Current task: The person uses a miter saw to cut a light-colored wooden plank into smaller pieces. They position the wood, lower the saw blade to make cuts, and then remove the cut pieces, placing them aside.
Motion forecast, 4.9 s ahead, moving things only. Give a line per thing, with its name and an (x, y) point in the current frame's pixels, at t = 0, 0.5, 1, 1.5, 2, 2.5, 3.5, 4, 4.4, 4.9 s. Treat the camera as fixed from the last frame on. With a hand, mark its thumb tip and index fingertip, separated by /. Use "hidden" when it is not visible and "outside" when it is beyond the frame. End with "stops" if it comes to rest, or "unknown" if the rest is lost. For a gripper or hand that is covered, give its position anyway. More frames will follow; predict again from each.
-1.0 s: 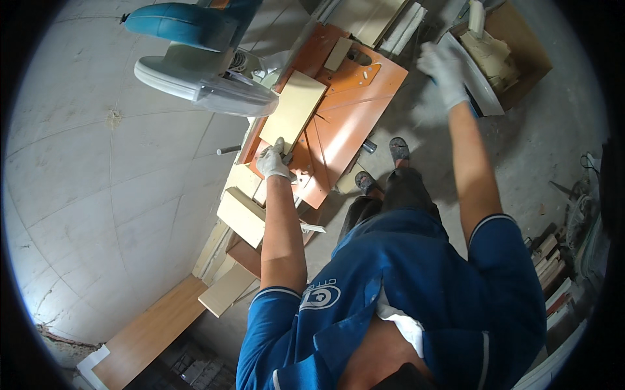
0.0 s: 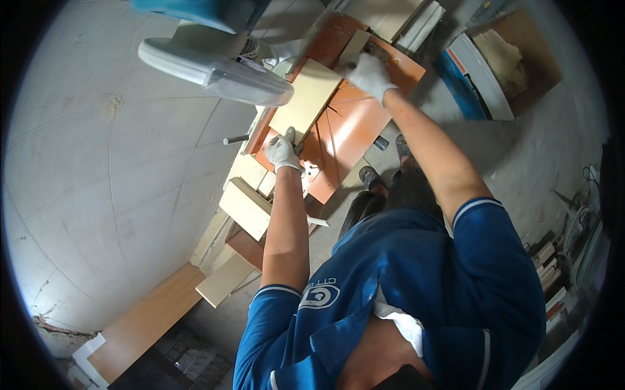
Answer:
miter saw head with blue handle: (210, 44) (224, 53) (237, 69) (287, 88) (216, 51) stops
light wooden plank: (306, 99) (303, 109) (306, 111) (296, 124) (299, 121) (300, 117) (298, 119) (310, 104) (313, 94) (315, 92)
short light wooden board piece: hidden hidden hidden hidden (323, 94) (318, 86) (302, 113) (309, 99) (313, 89) (316, 87)
left hand: (292, 129)/(288, 135) (285, 142)/(280, 147) (285, 142)/(279, 147) (287, 141)/(284, 146) (292, 141)/(285, 147) (294, 136)/(287, 144) (296, 129)/(293, 138) (303, 115)/(297, 121) (307, 106)/(302, 112) (310, 106)/(304, 112)
right hand: (339, 65)/(344, 62) (101, 31)/(142, 30) (120, 89)/(152, 75) (281, 80)/(292, 88) outside (324, 85)/(335, 81) (319, 107)/(322, 105) (331, 88)/(331, 82) (333, 78)/(334, 75) (336, 76)/(336, 74)

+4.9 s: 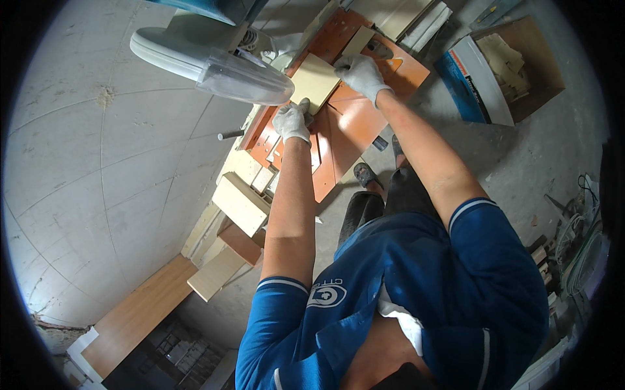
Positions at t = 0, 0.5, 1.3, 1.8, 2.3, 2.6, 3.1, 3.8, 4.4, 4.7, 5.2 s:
miter saw head with blue handle: (203, 45) (203, 45) (213, 75) (227, 89) (297, 104) (260, 98) (215, 82) stops
light wooden plank: (312, 86) (314, 90) (319, 94) (321, 94) (325, 92) (327, 91) (327, 91) (393, 74) hidden hidden hidden
short light wooden board piece: (313, 81) (314, 87) (314, 96) (318, 95) (323, 91) (326, 89) (326, 89) (391, 71) hidden hidden hidden
small narrow wood offcut: hidden hidden hidden hidden (294, 126) (294, 126) (297, 121) (316, 143) (282, 270) (270, 222) (270, 222)
left hand: (308, 101)/(301, 107) (296, 109)/(297, 117) (290, 126)/(289, 129) (295, 126)/(296, 128) (272, 160)/(273, 163) (279, 176)/(279, 178) (292, 143)/(287, 145) (325, 158)/(319, 153) (279, 278)/(282, 273) (282, 284)/(284, 285) (317, 303)/(319, 301)
right hand: (336, 71)/(336, 68) (330, 53)/(333, 41) (98, 61)/(124, 92) (106, 79)/(142, 102) (308, 129)/(311, 131) (151, 102)/(172, 63) (326, 96)/(346, 99) (409, 95)/(405, 91) (493, 167)/(484, 169) (420, 211)/(422, 206) (309, 272)/(310, 264)

